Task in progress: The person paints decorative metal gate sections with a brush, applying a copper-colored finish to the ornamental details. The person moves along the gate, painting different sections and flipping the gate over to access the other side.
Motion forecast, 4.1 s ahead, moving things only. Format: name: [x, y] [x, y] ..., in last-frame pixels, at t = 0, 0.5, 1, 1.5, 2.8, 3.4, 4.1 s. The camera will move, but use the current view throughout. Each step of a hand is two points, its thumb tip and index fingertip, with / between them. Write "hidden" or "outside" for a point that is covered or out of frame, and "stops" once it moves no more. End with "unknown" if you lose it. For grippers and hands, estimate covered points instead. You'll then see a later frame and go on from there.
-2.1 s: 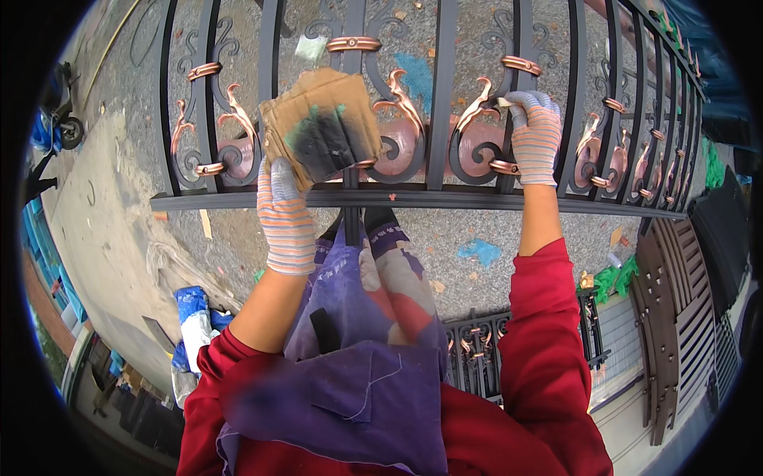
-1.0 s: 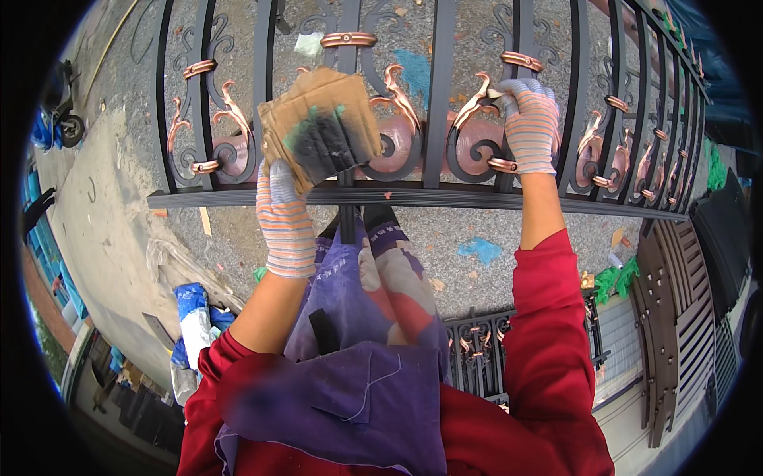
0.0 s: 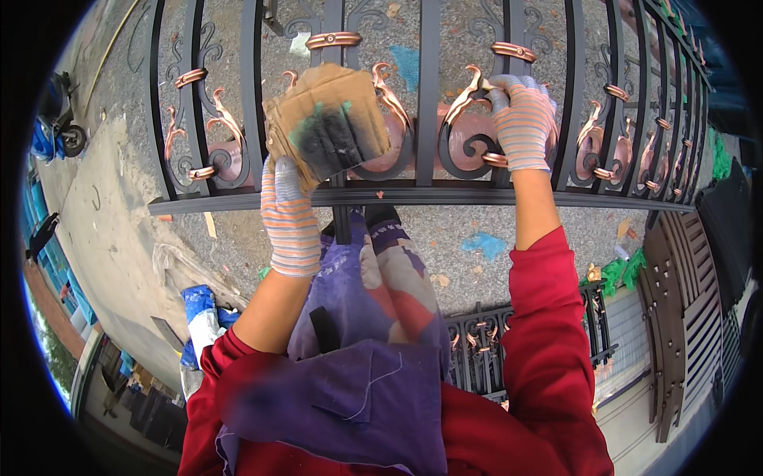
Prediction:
paint-stained cardboard piece: [327, 123] [326, 124] [277, 128] [184, 160] [167, 169] stops
small paint brush: [490, 84] [517, 87] [298, 145] [243, 181] [327, 77] [339, 67] [337, 72]
left hand: [267, 175]/[294, 157] [271, 171]/[285, 165] [243, 168]/[248, 150] [169, 196]/[177, 183] [160, 202]/[164, 191] stops
right hand: [500, 92]/[501, 81] [521, 97]/[523, 86] [307, 157]/[306, 143] [253, 198]/[254, 185] [337, 79]/[334, 70] [345, 71]/[344, 62] [343, 76]/[344, 66]

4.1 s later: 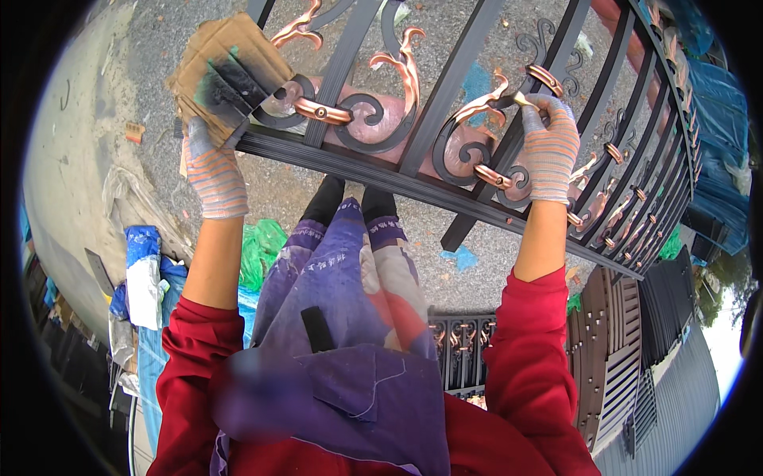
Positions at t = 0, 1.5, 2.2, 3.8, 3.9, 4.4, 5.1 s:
paint-stained cardboard piece: [230, 76] [233, 75] [231, 74] [287, 96] [278, 94] [211, 66] [232, 57]
small paint brush: [523, 101] [508, 103] [525, 105] [291, 127] [277, 126] [380, 56] [317, 23]
left hand: [195, 120]/[201, 103] [198, 117]/[205, 96] [196, 117]/[203, 95] [266, 147]/[252, 128] [265, 148]/[245, 129] [192, 109]/[197, 98] [225, 115]/[205, 101]
right hand: [529, 110]/[532, 101] [512, 114]/[516, 103] [529, 116]/[535, 107] [294, 144]/[294, 129] [284, 144]/[287, 131] [389, 68]/[390, 52] [330, 26]/[328, 17]

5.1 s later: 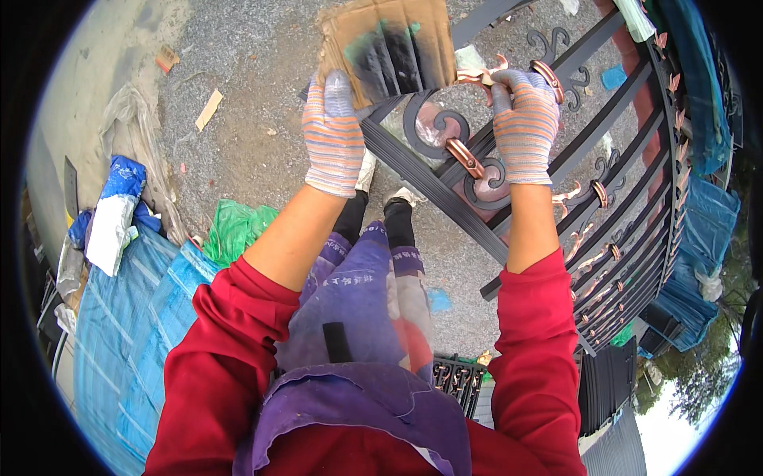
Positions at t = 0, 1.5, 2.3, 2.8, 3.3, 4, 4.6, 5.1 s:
paint-stained cardboard piece: [386, 50] [389, 52] [386, 52] [377, 54] [378, 55] [378, 50] [461, 108] [454, 100]
small paint brush: [489, 79] [503, 81] [585, 131] [540, 152] [534, 138] [564, 154] [483, 127] [447, 122]
left hand: [347, 103]/[331, 75] [344, 96]/[336, 74] [356, 101]/[338, 79] [347, 100]/[315, 79] [348, 94]/[329, 75] [340, 92]/[326, 75] [417, 131]/[411, 114] [404, 130]/[401, 110]
right hand: [499, 90]/[500, 81] [512, 90]/[514, 82] [588, 141]/[591, 133] [543, 162]/[549, 155] [537, 146]/[542, 139] [566, 163]/[570, 158] [488, 145]/[495, 132] [463, 137]/[466, 128]

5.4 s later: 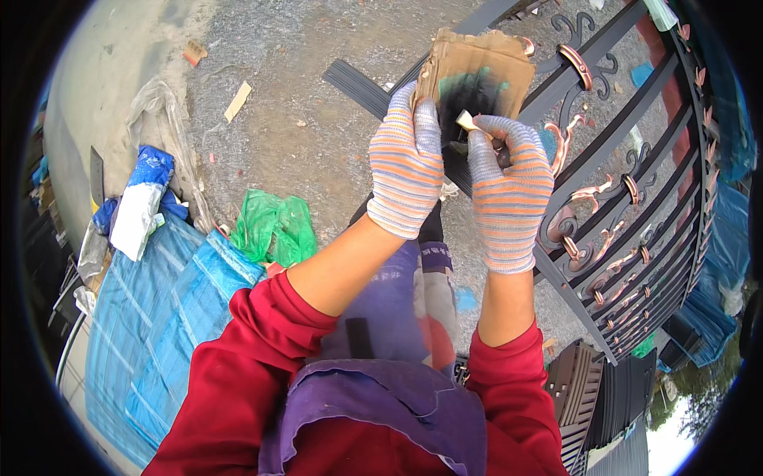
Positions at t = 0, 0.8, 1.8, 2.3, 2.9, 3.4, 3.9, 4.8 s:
paint-stained cardboard piece: [477, 81] [410, 31] [411, 33] [410, 31] [401, 25] [385, 24] [371, 19] [625, 95]
small paint brush: [469, 123] [517, 64] [540, 66] [527, 67] [555, 164] [541, 197] [537, 253] [563, 285]
left hand: [427, 107]/[422, 88] [363, 54]/[354, 42] [364, 60]/[357, 46] [365, 58]/[357, 45] [353, 52]/[353, 50] [366, 57]/[342, 42] [347, 36]/[341, 25] [613, 96]/[608, 92]
right hand: [475, 139]/[483, 127] [526, 70]/[526, 63] [551, 73]/[548, 65] [536, 73]/[535, 64] [555, 177]/[562, 166] [540, 208]/[547, 202] [533, 264]/[542, 256] [556, 291]/[562, 286]

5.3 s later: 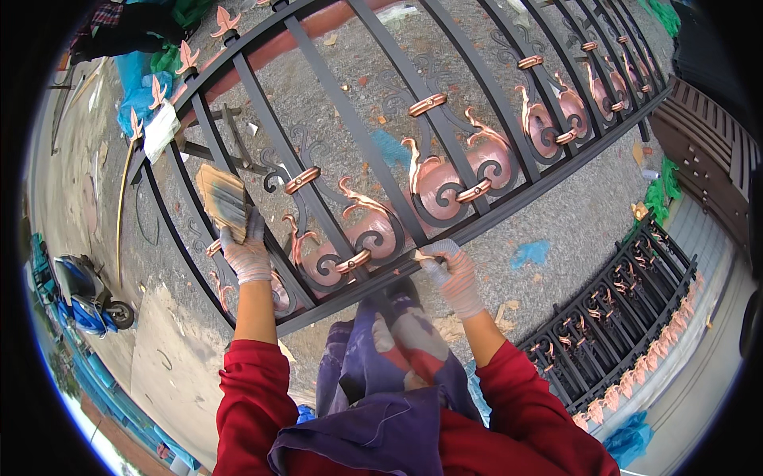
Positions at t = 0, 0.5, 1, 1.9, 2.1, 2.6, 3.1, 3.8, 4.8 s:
paint-stained cardboard piece: [223, 200] [222, 201] [222, 195] [270, 282] [297, 270] [432, 213] [499, 178] [574, 76] [594, 92]
small paint brush: [423, 257] [421, 259] [417, 258] [501, 322] [511, 321] [560, 301] [557, 303] [617, 246] [640, 167]
left hand: [224, 224]/[234, 209] [225, 224]/[233, 209] [223, 221]/[230, 204] [263, 309]/[275, 291] [286, 300]/[301, 282] [409, 250]/[425, 236] [480, 204]/[484, 196] [565, 90]/[568, 94] [601, 110]/[591, 107]
right hand: [423, 263]/[425, 253] [421, 265]/[422, 257] [417, 264]/[418, 256] [498, 325]/[502, 322] [509, 324]/[513, 321] [558, 304]/[560, 300] [558, 304]/[558, 303] [619, 249]/[618, 249] [642, 169]/[640, 167]

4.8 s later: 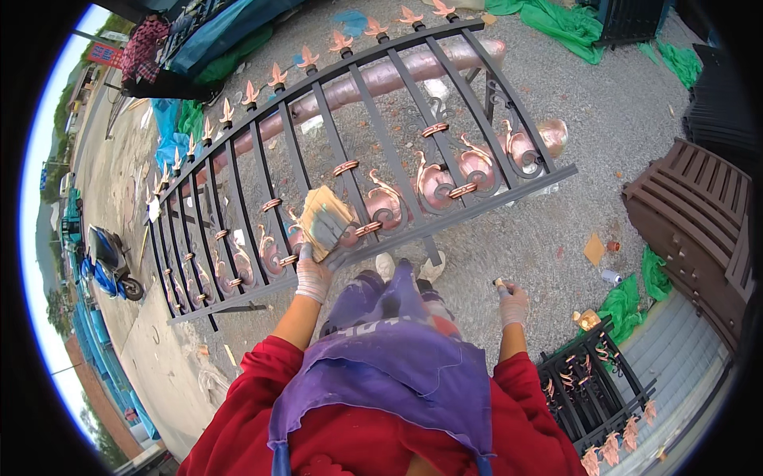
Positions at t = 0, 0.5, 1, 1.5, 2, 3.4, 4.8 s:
paint-stained cardboard piece: [324, 220] [336, 219] [309, 239] [274, 302] [276, 326] [268, 318] [256, 310]
small paint brush: [500, 284] [506, 285] [499, 271] [488, 255] [489, 257] [478, 260] [456, 246]
left hand: [308, 241]/[324, 235] [317, 239]/[333, 233] [298, 263]/[310, 255] [270, 324]/[282, 315] [274, 344]/[286, 336] [267, 337]/[279, 328] [258, 330]/[267, 318]
right hand: [500, 287]/[502, 285] [506, 287]/[509, 285] [497, 271]/[500, 269] [486, 258]/[490, 255] [489, 259]/[492, 257] [478, 264]/[481, 260] [455, 248]/[461, 246]

